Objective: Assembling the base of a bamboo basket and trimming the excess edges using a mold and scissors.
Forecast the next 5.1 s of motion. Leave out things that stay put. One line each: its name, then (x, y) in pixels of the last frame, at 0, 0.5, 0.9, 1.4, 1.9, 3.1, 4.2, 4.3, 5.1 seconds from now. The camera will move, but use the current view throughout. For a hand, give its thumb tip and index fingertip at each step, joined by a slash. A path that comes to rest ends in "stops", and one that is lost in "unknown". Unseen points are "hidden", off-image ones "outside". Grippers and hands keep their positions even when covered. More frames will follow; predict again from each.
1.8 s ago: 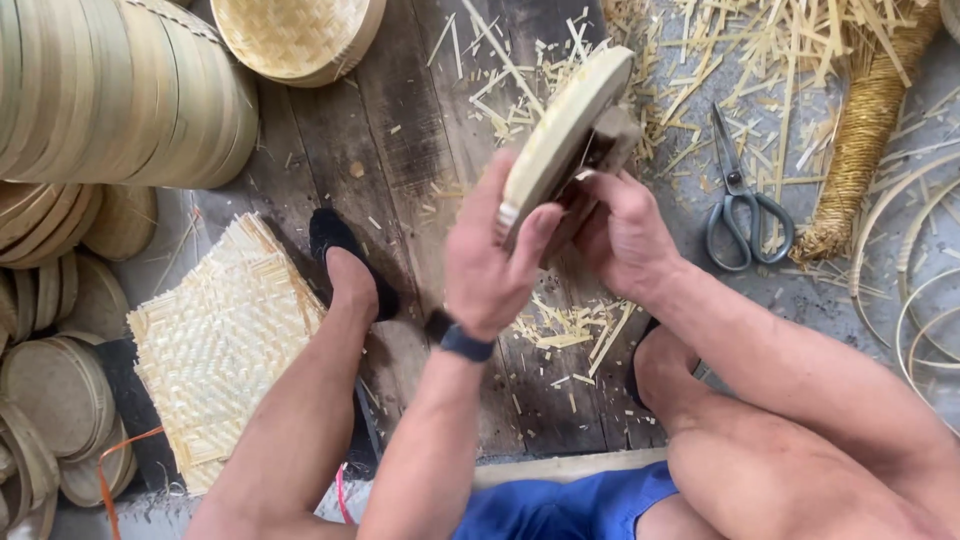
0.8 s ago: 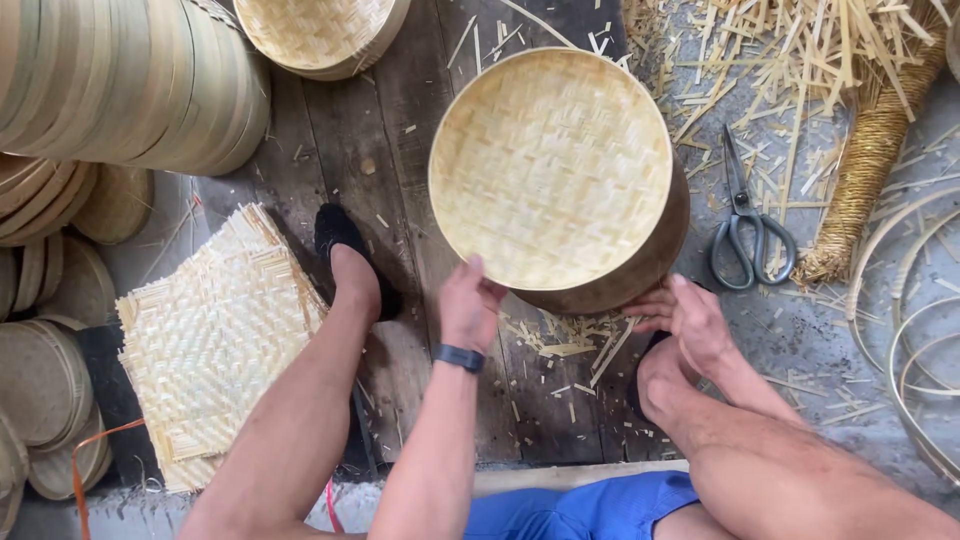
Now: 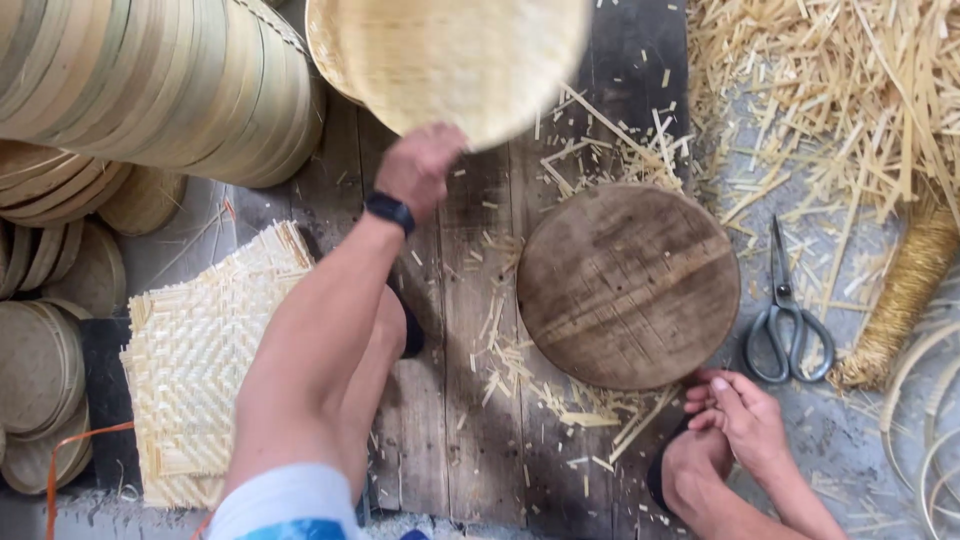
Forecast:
round woven bamboo tray: (458, 37) outside (294, 246) stops
woven bamboo mat: (202, 368) (202, 368) (202, 368) (219, 361) (211, 395) (620, 299) (626, 293) (619, 291) (618, 310)
left hand: (433, 151)/(463, 138) (404, 98)/(417, 94) (363, 241)/(301, 216) (292, 328)/(267, 333) (305, 348)/(276, 354) (515, 304)/(492, 297) (524, 302)/(508, 301) (520, 299)/(505, 295) (501, 279)/(450, 250)
right hand: (720, 384)/(702, 376) (724, 400)/(705, 394) (720, 382)/(703, 379) (715, 377)/(699, 374) (714, 380)/(698, 379) (721, 336)/(730, 323) (622, 361)/(624, 308) (622, 358)/(627, 305) outside

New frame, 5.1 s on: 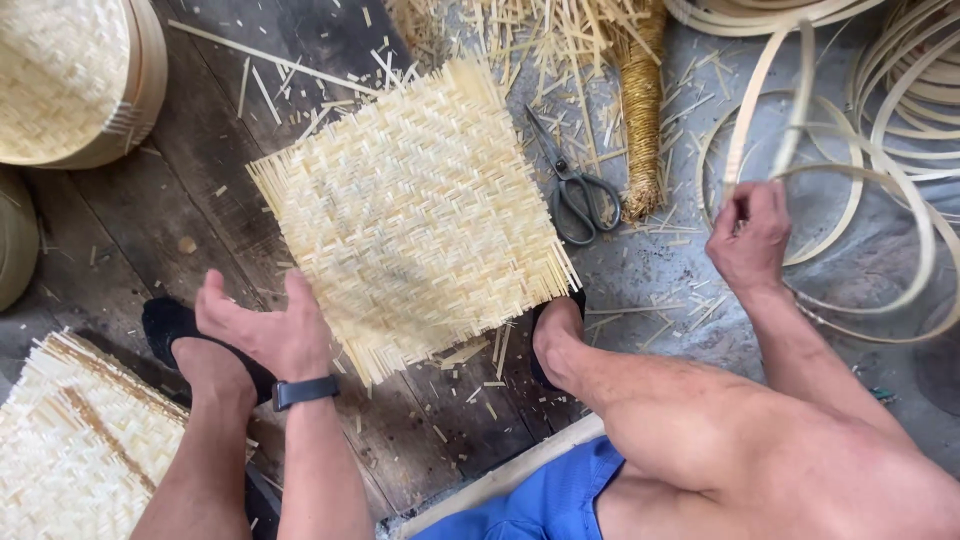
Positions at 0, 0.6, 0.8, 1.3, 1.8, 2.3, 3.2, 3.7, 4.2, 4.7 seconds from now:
thin bamboo hoop: (771, 112) (380, 192) (507, 456) (512, 451) (335, 202) (299, 215) (392, 272) (372, 214) (356, 194) (401, 209)
left hand: (298, 272)/(220, 269) (361, 328)/(410, 266) (215, 427)/(355, 347) (181, 371)/(331, 393) (75, 325)/(156, 296) (85, 309)/(140, 348) (166, 282)/(201, 326) (186, 288)/(228, 322) (224, 300)/(266, 316) (307, 266)/(289, 256)
right hand: (726, 210)/(728, 208) (456, 355)/(479, 198) (377, 381)/(387, 292) (346, 360)/(419, 316) (540, 15)/(505, 38) (523, 122)/(486, 61) (501, 91)/(532, 161) (560, 70)/(540, 139) (533, 100)/(503, 140) (500, 166)/(492, 141)

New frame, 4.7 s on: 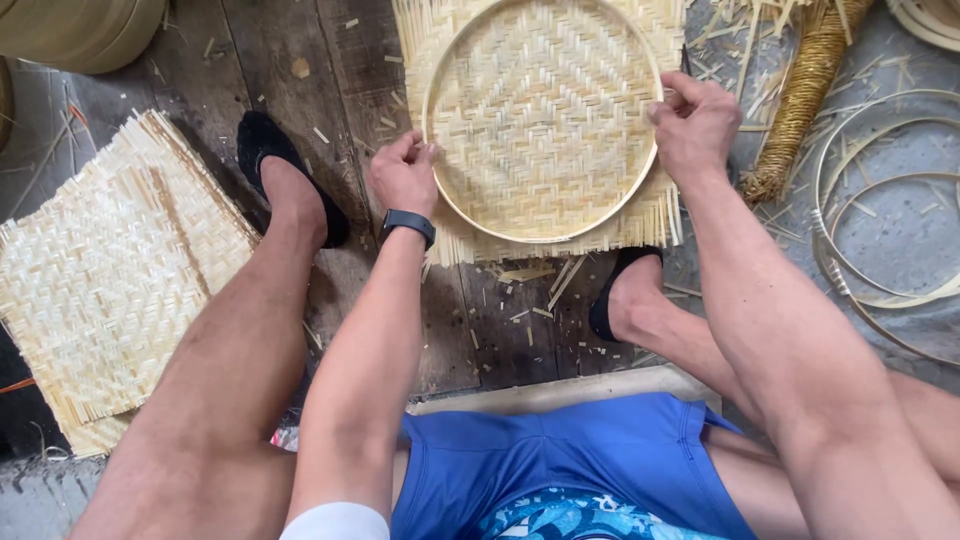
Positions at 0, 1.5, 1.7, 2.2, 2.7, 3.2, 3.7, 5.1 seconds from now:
woven bamboo mat: (540, 120) (540, 120) (540, 120) (540, 120) (568, 119) (577, 106) (568, 128) (523, 122)
thin bamboo hoop: (542, 117) (551, 142) (553, 138) (553, 136) (568, 121) (577, 106) (567, 130) (522, 123)
left hand: (428, 144)/(414, 129) (445, 168)/(437, 158) (445, 167)/(438, 162) (444, 154)/(432, 137) unknown
right hand: (657, 104)/(662, 76) (659, 135)/(668, 123) (661, 130)/(668, 121) (665, 129)/(673, 117) (510, 244)/(517, 187) (599, 4)/(600, 4) (646, 41)/(638, 90) (740, 16)/(729, 33)

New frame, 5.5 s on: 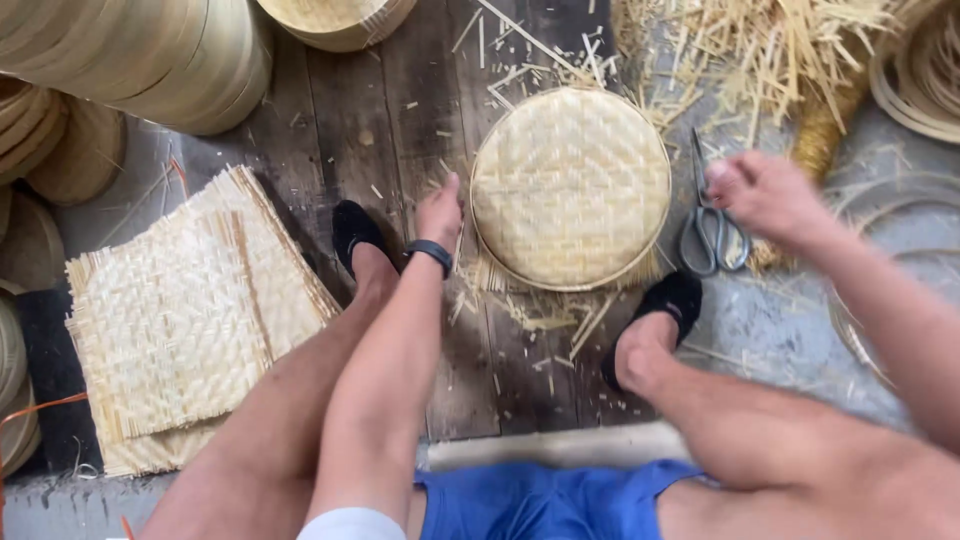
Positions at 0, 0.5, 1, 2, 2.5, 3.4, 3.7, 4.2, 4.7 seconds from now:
round wooden mold: hidden (632, 162) (590, 213) (576, 214) (568, 212) (563, 217) (571, 219) (565, 229) (569, 227)
woven bamboo mat: (570, 189) (630, 112) (594, 209) (578, 217) (568, 216) (561, 221) (570, 222) stops
thin bamboo hoop: (570, 189) (631, 137) (589, 214) (574, 217) (566, 217) (560, 222) (569, 223) stops
grey metal scissors: (706, 207) (706, 207) (727, 202) (692, 236) (700, 211) (688, 199) (665, 172) (652, 172) (653, 173)
left hand: (452, 174)/(460, 191) (447, 158)/(475, 160) (515, 171)/(477, 172) (626, 237)/(617, 180) (608, 253)/(617, 190) (573, 280)/(612, 228) (627, 267)/(580, 201) (590, 291)/(584, 216) (556, 290)/(586, 230)
right hand: (717, 170)/(719, 183) (795, 131)/(731, 122) (718, 216)/(726, 214) (682, 249)/(708, 247) (706, 223)/(729, 228) (703, 213)/(722, 214) (667, 205)/(710, 178) (661, 197)/(703, 181) (668, 198)/(698, 182)

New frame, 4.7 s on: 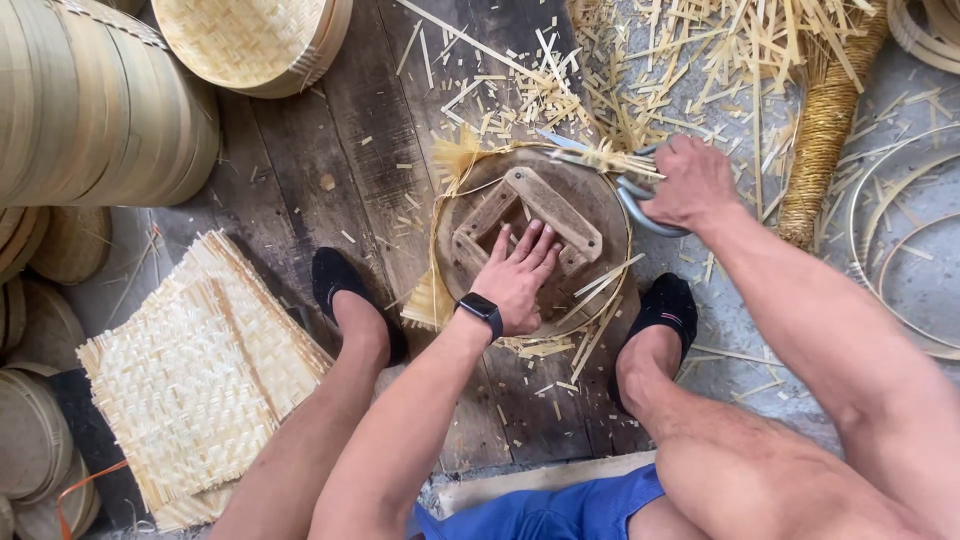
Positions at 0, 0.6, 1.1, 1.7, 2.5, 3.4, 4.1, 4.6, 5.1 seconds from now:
grey metal scissors: (615, 168) (631, 178) (638, 183) (658, 188) (609, 166) (611, 173) (636, 175) (635, 175) (712, 161)
left hand: (527, 312)/(550, 243) (581, 261)/(522, 194) (563, 292)/(550, 209) (553, 289)/(550, 229) (584, 286)/(540, 214) (541, 322)/(559, 249) (513, 326)/(555, 272) (505, 314)/(549, 287) (579, 163)/(577, 148)
right hand: (641, 189)/(674, 165) (661, 191)/(684, 176) (672, 189)/(688, 183) (684, 195)/(701, 189) (642, 189)/(667, 166) (631, 194)/(678, 175) (665, 194)/(685, 192) (661, 193)/(686, 186) (662, 227)/(678, 218)

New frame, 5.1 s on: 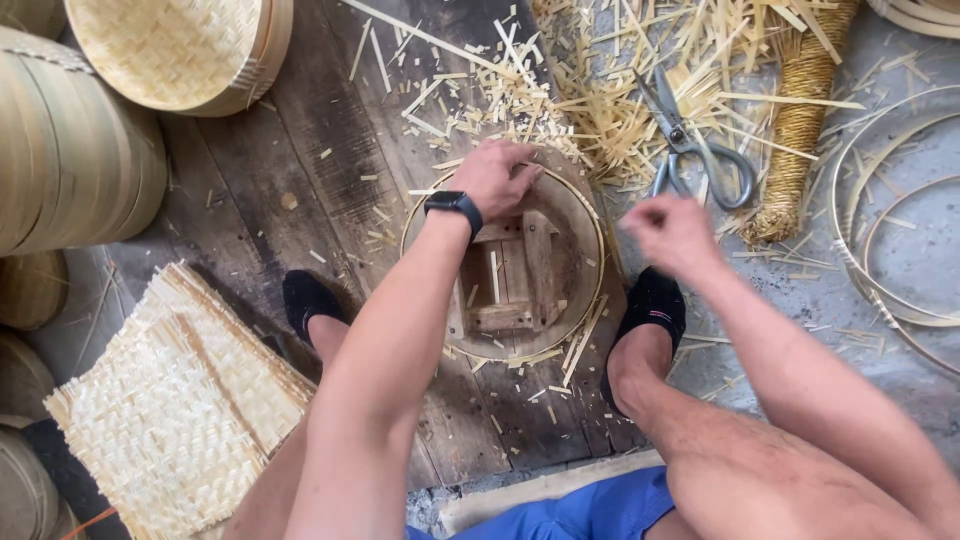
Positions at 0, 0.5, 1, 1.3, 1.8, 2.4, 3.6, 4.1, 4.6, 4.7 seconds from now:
round wooden mold: (507, 262) (508, 259) (500, 265) (507, 245) (506, 235) (485, 219) (595, 242) (559, 238) (525, 234) (525, 234)
woven bamboo mat: (507, 262) (508, 259) (500, 266) (506, 246) (505, 235) (448, 208) (457, 204) (483, 214) (407, 95) (267, 42)
thin bamboo hoop: (504, 258) (505, 256) (500, 266) (506, 246) (505, 235) (448, 208) (457, 204) (483, 214) (407, 95) (267, 42)
left hand: (537, 165)/(534, 150) (565, 168)/(544, 158) (409, 229)/(406, 228) (417, 262)/(409, 266) (474, 332)/(456, 330) (425, 291)/(396, 275) (305, 186)/(339, 208) (614, 270)/(584, 218) (386, 236)/(407, 213) (302, 177)/(325, 152)
right hand: (631, 221)/(647, 209) (597, 237)/(606, 240) (587, 288)/(590, 276) (601, 261)/(609, 238) (595, 274)/(605, 271) (477, 247)/(471, 220) (624, 255)/(593, 270) (619, 282)/(620, 293) (622, 287)/(622, 292) (623, 290)/(625, 294)

